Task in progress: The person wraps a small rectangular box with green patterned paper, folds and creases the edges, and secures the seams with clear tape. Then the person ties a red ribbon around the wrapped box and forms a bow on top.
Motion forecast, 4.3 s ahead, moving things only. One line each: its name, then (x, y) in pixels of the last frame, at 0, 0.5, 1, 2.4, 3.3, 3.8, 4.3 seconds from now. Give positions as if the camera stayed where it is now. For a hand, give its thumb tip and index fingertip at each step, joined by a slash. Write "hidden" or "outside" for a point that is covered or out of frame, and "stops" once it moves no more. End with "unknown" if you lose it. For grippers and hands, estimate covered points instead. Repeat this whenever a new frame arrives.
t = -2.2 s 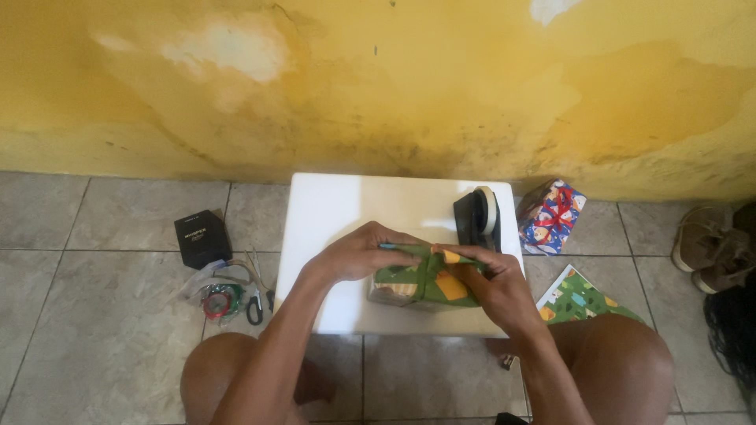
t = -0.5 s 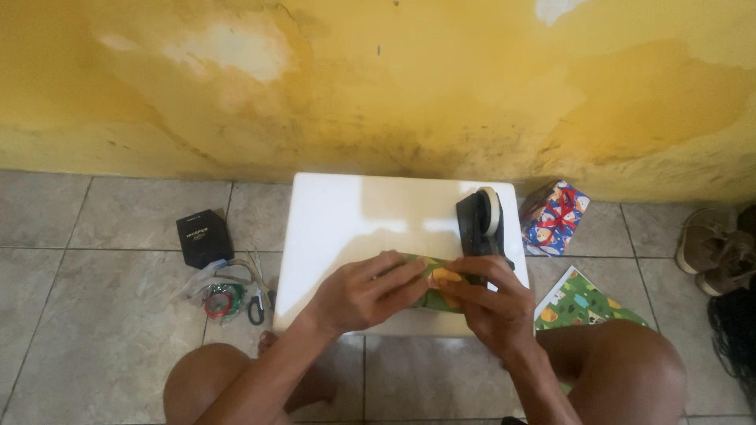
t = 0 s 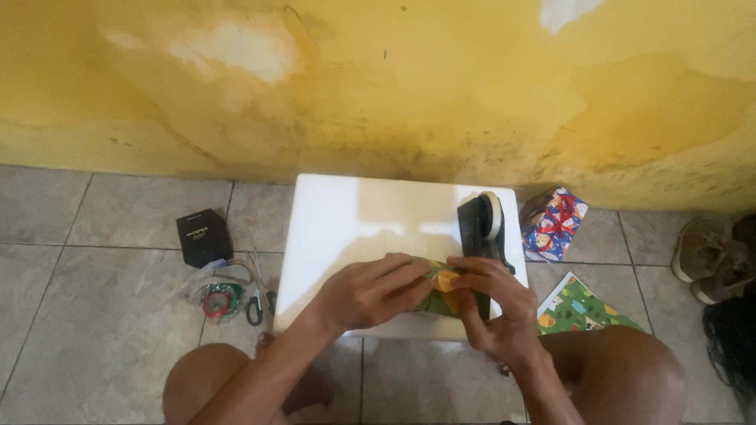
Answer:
left hand: (419, 292)/(430, 281) (425, 292)/(430, 282) (414, 278)/(433, 257) (417, 282)/(438, 266) (430, 290)/(438, 273) (431, 299)/(431, 290) (423, 306)/(431, 295)
right hand: (462, 291)/(454, 276) (451, 283)/(450, 261) (453, 289)/(460, 254) (470, 280)/(458, 268) (458, 277)/(456, 260) (456, 296)/(455, 287) (447, 301)/(455, 306)

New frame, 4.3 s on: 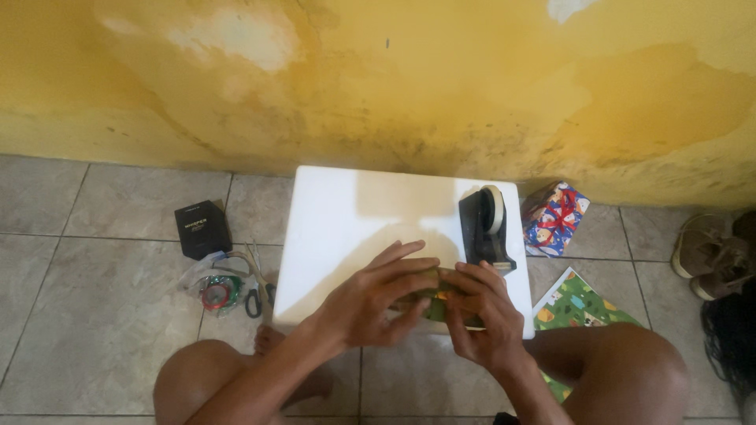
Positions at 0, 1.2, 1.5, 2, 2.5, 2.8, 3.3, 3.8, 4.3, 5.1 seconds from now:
box wrapped in green patterned paper: (430, 297) (438, 281) (441, 284) (438, 277) (442, 282) (440, 278) (437, 274) (432, 272) (410, 244) (400, 257)
left hand: (423, 301)/(431, 290) (439, 313)/(434, 290) (430, 320)/(428, 299) (430, 312)/(436, 280) (438, 319)/(437, 285) (442, 312)/(442, 267) (433, 314)/(438, 283) (416, 307)/(424, 281) (406, 288)/(402, 267) (396, 301)/(407, 257)
right hand: (448, 297)/(456, 302) (453, 310)/(455, 279) (454, 310)/(458, 286) (452, 305)/(453, 275) (459, 311)/(463, 260) (454, 308)/(457, 270) (458, 300)/(462, 265) (455, 299)/(458, 269) (512, 256)/(509, 249) (505, 280)/(500, 280)

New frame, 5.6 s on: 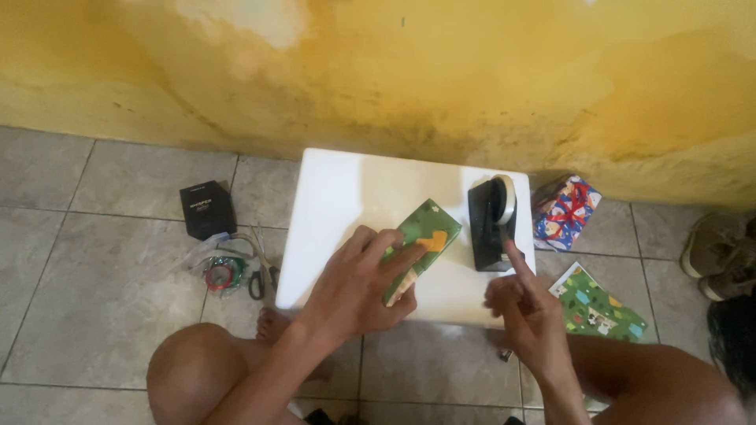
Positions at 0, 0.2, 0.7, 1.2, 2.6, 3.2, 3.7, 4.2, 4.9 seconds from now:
left hand: (403, 294)/(420, 250) (403, 299)/(418, 257) (407, 298)/(418, 253) (399, 289)/(416, 239) (394, 297)/(386, 259) (397, 294)/(387, 258) (401, 301)/(390, 275) (399, 305)/(397, 260) (391, 298)/(395, 263)
right hand: (499, 290)/(507, 246) (470, 256)/(473, 225) (442, 238)/(467, 237) (444, 250)/(461, 249) (527, 254)/(514, 252) (513, 268)/(521, 260) (460, 274)/(463, 231) (420, 269)/(432, 256) (419, 282)/(432, 283)

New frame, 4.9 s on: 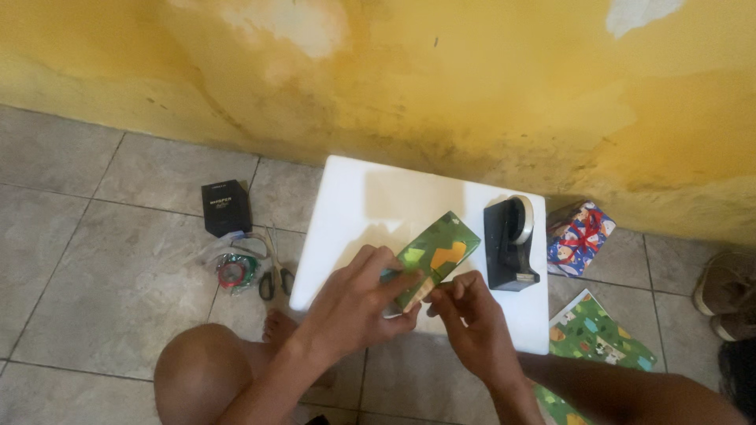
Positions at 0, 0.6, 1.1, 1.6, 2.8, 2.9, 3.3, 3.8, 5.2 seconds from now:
box wrapped in green patterned paper: (429, 260) (409, 241) (458, 261) (431, 297) (406, 251) (413, 248) (528, 260) (421, 262) (421, 262)
black tape dispenser: (510, 243) (510, 243) (510, 243) (510, 243) (517, 247) (534, 244) (543, 260) stops
red ribbon roll: (230, 274) (230, 274) (230, 274) (230, 274) (230, 274) (230, 274) (230, 274) (230, 274) (341, 262)
black-handled scissors: (274, 269) (274, 269) (274, 269) (274, 269) (274, 269) (274, 269) (274, 269) (274, 269) (435, 331)
left hand: (413, 311)/(419, 277) (406, 259)/(385, 231) (454, 352)/(462, 347) (419, 245)/(388, 220) (395, 234)/(380, 224) (401, 236)/(388, 221) (495, 292)/(478, 241) (338, 201)/(337, 198) (358, 248)/(362, 242)
right hand: (439, 297)/(452, 299) (450, 289)/(451, 280) (527, 268)/(484, 266) (462, 330)/(454, 290) (491, 279)/(526, 266) (502, 275)/(534, 266) (588, 319)/(637, 309) (418, 369)/(420, 347) (418, 374)/(417, 364)

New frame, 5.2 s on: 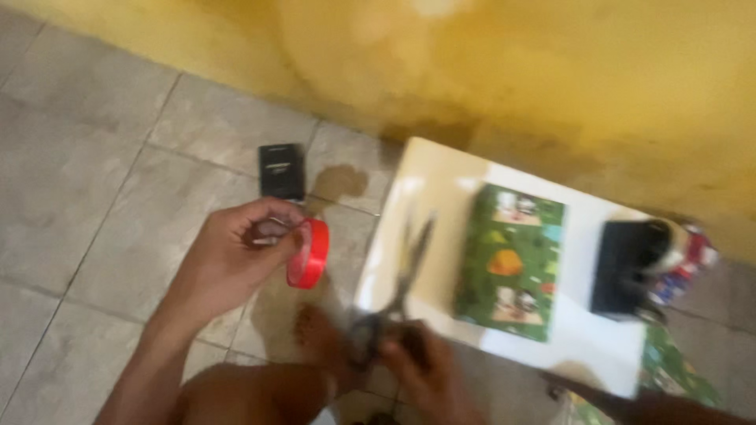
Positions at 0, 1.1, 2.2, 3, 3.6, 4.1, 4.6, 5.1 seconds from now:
box wrapped in green patterned paper: (512, 261) (512, 261) (512, 261) (512, 261) (387, 242) (357, 219) (338, 224) (377, 241)
red ribbon roll: (307, 254) (430, 277) (441, 259) (443, 277) (480, 225) (417, 225) (423, 233) (429, 240)
black-handled scissors: (395, 305) (440, 267) stops
left hand: (299, 236)/(304, 230) (419, 267)/(423, 266) (370, 231)/(376, 237) (337, 217)/(347, 222) (392, 242)/(355, 244) (350, 215)/(340, 217) (306, 216)/(330, 218) (358, 228)/(362, 229)
right hand: (394, 349)/(393, 340) (426, 306)/(432, 282) (436, 267)/(443, 270) (433, 266)/(431, 263) (466, 225)/(465, 215) (428, 238)/(417, 231) (374, 253)/(367, 240) (408, 265)/(409, 253)

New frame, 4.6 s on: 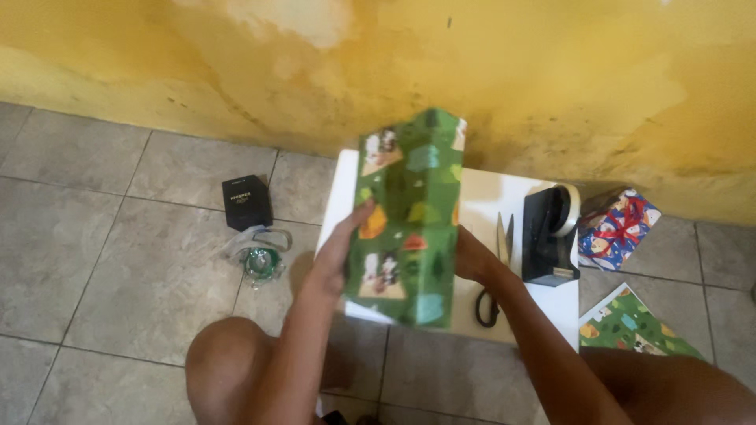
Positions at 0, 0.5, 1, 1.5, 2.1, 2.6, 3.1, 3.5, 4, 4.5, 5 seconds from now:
box wrapped in green patterned paper: (406, 220) (434, 242) (428, 235) (434, 247) stops
red ribbon roll: (476, 241) (480, 249) (483, 257) (502, 248) (500, 238) (497, 241) (499, 242) (497, 244) (498, 240) (498, 230) (495, 229)
left hand: (369, 206)/(386, 211) (414, 226)/(412, 227) (413, 222)/(407, 224) (412, 231)/(398, 235) (376, 214)/(379, 212) (356, 216)/(338, 224) (388, 228)/(388, 230) (389, 230)/(383, 233) (372, 225)/(350, 206) (397, 218)/(383, 198) (433, 238)/(435, 223)
right hand: (422, 253)/(415, 239) (451, 270)/(453, 258) (478, 258)/(477, 252) (503, 252)/(511, 249) (494, 241)/(495, 235) (494, 247)/(496, 241) (492, 252)/(498, 246) (493, 253)/(506, 244) (497, 248)/(506, 240) (495, 235)/(495, 233) (490, 237)/(490, 233)

